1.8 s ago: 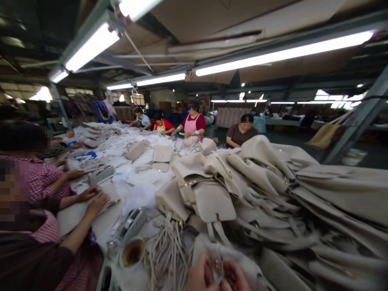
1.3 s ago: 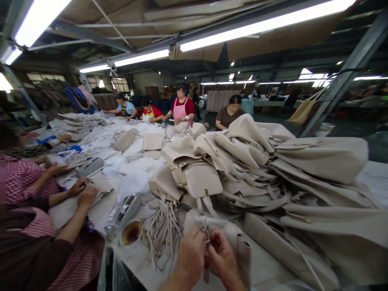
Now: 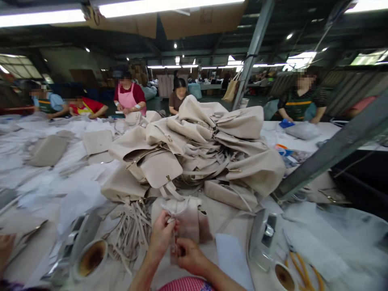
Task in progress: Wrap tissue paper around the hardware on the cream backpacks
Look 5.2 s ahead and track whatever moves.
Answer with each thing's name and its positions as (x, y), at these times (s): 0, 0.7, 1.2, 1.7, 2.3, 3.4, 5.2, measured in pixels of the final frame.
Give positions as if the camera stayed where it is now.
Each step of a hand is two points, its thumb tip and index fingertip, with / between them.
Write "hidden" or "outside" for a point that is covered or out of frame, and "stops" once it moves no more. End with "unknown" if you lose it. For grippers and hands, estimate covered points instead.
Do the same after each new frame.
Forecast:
cream backpack with gold clasp: (181, 222) (180, 216) (181, 218) (180, 218) (182, 221) (177, 227) (168, 235)
white tissue paper sheet: (233, 260) (233, 260) (233, 260) (233, 260) (231, 258) (185, 248) (176, 251)
left hand: (177, 220)/(174, 219) (176, 212)/(174, 217) (173, 214)/(173, 215) (174, 215)/(174, 215) (172, 217)/(173, 217) (183, 250)/(179, 218) (163, 243)/(161, 241)
right hand: (177, 261)/(179, 255) (274, 254)/(268, 254) (284, 256)/(281, 262) unknown

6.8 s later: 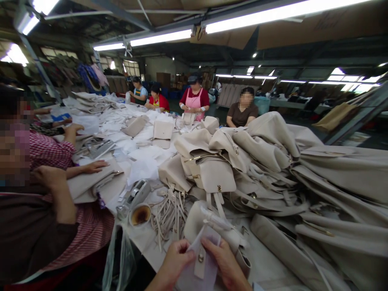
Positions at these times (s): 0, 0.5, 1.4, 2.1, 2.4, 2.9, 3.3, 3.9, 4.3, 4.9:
white tissue paper sheet: (202, 259) (203, 259) (212, 254) (219, 248) (218, 247) (212, 248) (208, 249) (199, 252) stops
left hand: (199, 253)/(192, 256) (199, 254)/(194, 251) (211, 237)/(208, 238) (217, 230)/(210, 230) (216, 229)/(210, 230) (213, 231)/(208, 233) (206, 226)/(201, 233) (203, 230)/(197, 234) (206, 237)/(207, 239) (211, 236)/(206, 237)
right hand: (201, 237)/(200, 239) (203, 236)/(201, 237) (215, 237)/(210, 232) (216, 254)/(216, 245) (210, 258)/(216, 242) (215, 270)/(208, 252) (208, 276)/(202, 247) (202, 232)/(201, 235) (204, 231)/(207, 237) (208, 232)/(206, 231)

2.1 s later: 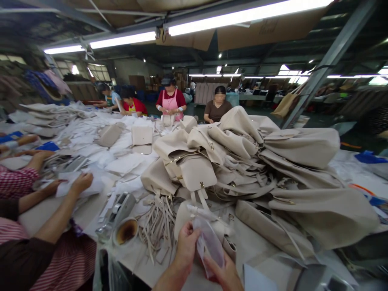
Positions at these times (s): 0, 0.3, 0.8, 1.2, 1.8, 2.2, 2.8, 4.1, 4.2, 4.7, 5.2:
cream backpack with gold clasp: (203, 234) (202, 233) (201, 235) (201, 236) (202, 236) (201, 238) (203, 238) (209, 240) (203, 239) (199, 237) (201, 236)
white tissue paper sheet: (208, 245) (206, 244) (201, 247) (197, 249) (188, 255) (190, 255) (189, 257) (194, 248) (193, 246) (187, 245) (187, 243)
small piece of clear tape: hidden hidden hidden hidden hidden hidden hidden hidden (229, 283) (188, 234) (187, 232)
left hand: (203, 228)/(198, 229) (202, 227)/(197, 230) (199, 230)/(195, 233) (191, 228)/(189, 235) (190, 231)/(186, 237) (193, 238)/(195, 239) (196, 236)/(193, 238) (199, 231)/(196, 232) (197, 230)/(196, 235) (187, 242)/(189, 233) (187, 241)/(190, 229)
right hand: (205, 251)/(206, 242) (199, 258)/(205, 239) (206, 268)/(197, 252) (201, 275)/(192, 249) (188, 234)/(189, 237) (190, 233)/(195, 238) (193, 233)/(193, 232) unknown

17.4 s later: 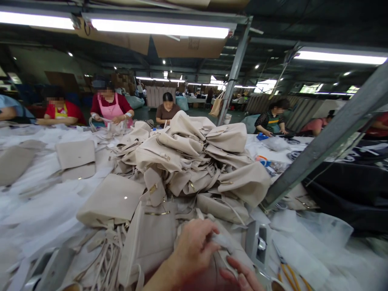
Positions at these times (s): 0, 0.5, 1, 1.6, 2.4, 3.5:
cream backpack with gold clasp: (209, 255) (207, 254) (206, 250) (209, 245) (204, 235) (204, 235)
left hand: (210, 246)/(216, 237) (199, 234)/(202, 236) (221, 267)/(223, 263) (204, 240)/(195, 237) (198, 236)/(196, 235) (199, 235)/(192, 239)

